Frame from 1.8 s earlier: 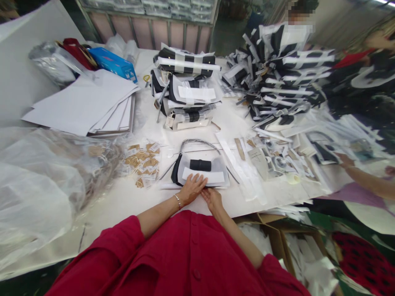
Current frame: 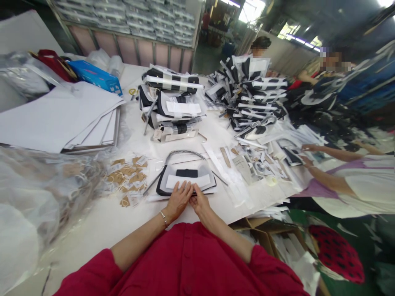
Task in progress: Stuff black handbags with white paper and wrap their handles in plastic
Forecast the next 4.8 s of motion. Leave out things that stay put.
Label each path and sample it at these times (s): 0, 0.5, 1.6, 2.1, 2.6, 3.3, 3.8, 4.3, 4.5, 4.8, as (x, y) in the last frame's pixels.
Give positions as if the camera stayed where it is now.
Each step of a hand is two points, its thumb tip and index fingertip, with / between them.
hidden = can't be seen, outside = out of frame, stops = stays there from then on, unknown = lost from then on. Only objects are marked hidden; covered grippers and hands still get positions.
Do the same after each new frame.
black handbag with white paper: (186, 179) (184, 178) (183, 171) (186, 171) (186, 169) (180, 166) (179, 164) (180, 163) (183, 164) (185, 163)
translucent plastic strip: hidden hidden hidden hidden hidden (222, 174) (222, 173) (214, 169) (203, 176) (195, 173)
left hand: (187, 195)/(194, 186) (187, 187)/(192, 182) (181, 180)/(187, 171) (185, 178)/(188, 169) (183, 177)/(185, 167) (179, 176)/(177, 166) (178, 174)/(174, 165) (180, 173)/(176, 164) stops
right hand: (195, 184)/(194, 188) (194, 179)/(191, 185) (274, 182)/(274, 179) (273, 179)/(272, 179) (229, 175)/(229, 177) (233, 159)/(232, 160) (224, 167)/(221, 166) (212, 169)/(209, 169) (203, 176)/(200, 176) (194, 172)/(193, 164)

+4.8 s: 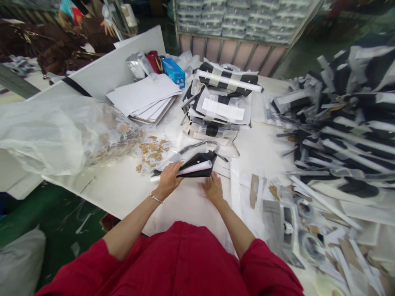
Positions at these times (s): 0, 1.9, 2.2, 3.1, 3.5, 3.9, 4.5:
black handbag with white paper: (191, 165) (198, 181) (195, 179) (197, 181) stops
translucent plastic strip: (204, 183) hidden (204, 183) (214, 172) (211, 175) (211, 174) (205, 211)
left hand: (183, 174)/(184, 163) (202, 201)/(203, 193) (201, 196)/(201, 189) (199, 186)/(200, 190) (197, 183)/(199, 190) (199, 186)/(198, 194) (200, 204)/(202, 194)

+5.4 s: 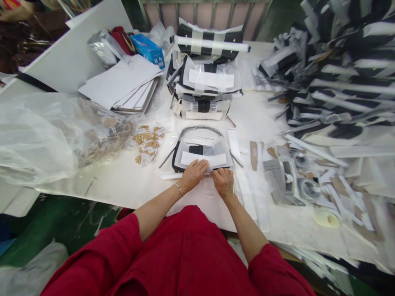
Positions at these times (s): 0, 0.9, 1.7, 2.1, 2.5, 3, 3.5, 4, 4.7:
translucent plastic strip: (212, 171) (209, 166) (210, 166) (210, 168) (209, 167) (210, 171) (209, 166) (208, 157) (209, 156)
right hand: (213, 174)/(212, 175) (212, 173)/(209, 169) (213, 175)/(212, 175) (209, 179)/(211, 175) (213, 193)/(208, 189) (210, 187)/(210, 187) (210, 177)/(210, 179) (206, 149)/(205, 145) (214, 158)/(209, 152)

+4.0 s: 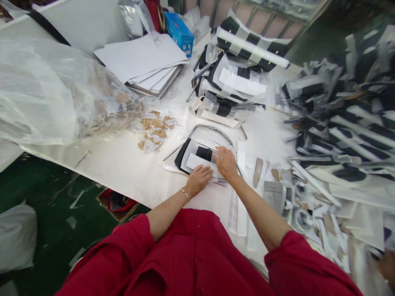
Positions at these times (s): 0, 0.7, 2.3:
right hand: (216, 154)/(216, 149) (221, 165)/(217, 157) (215, 167)/(215, 171)

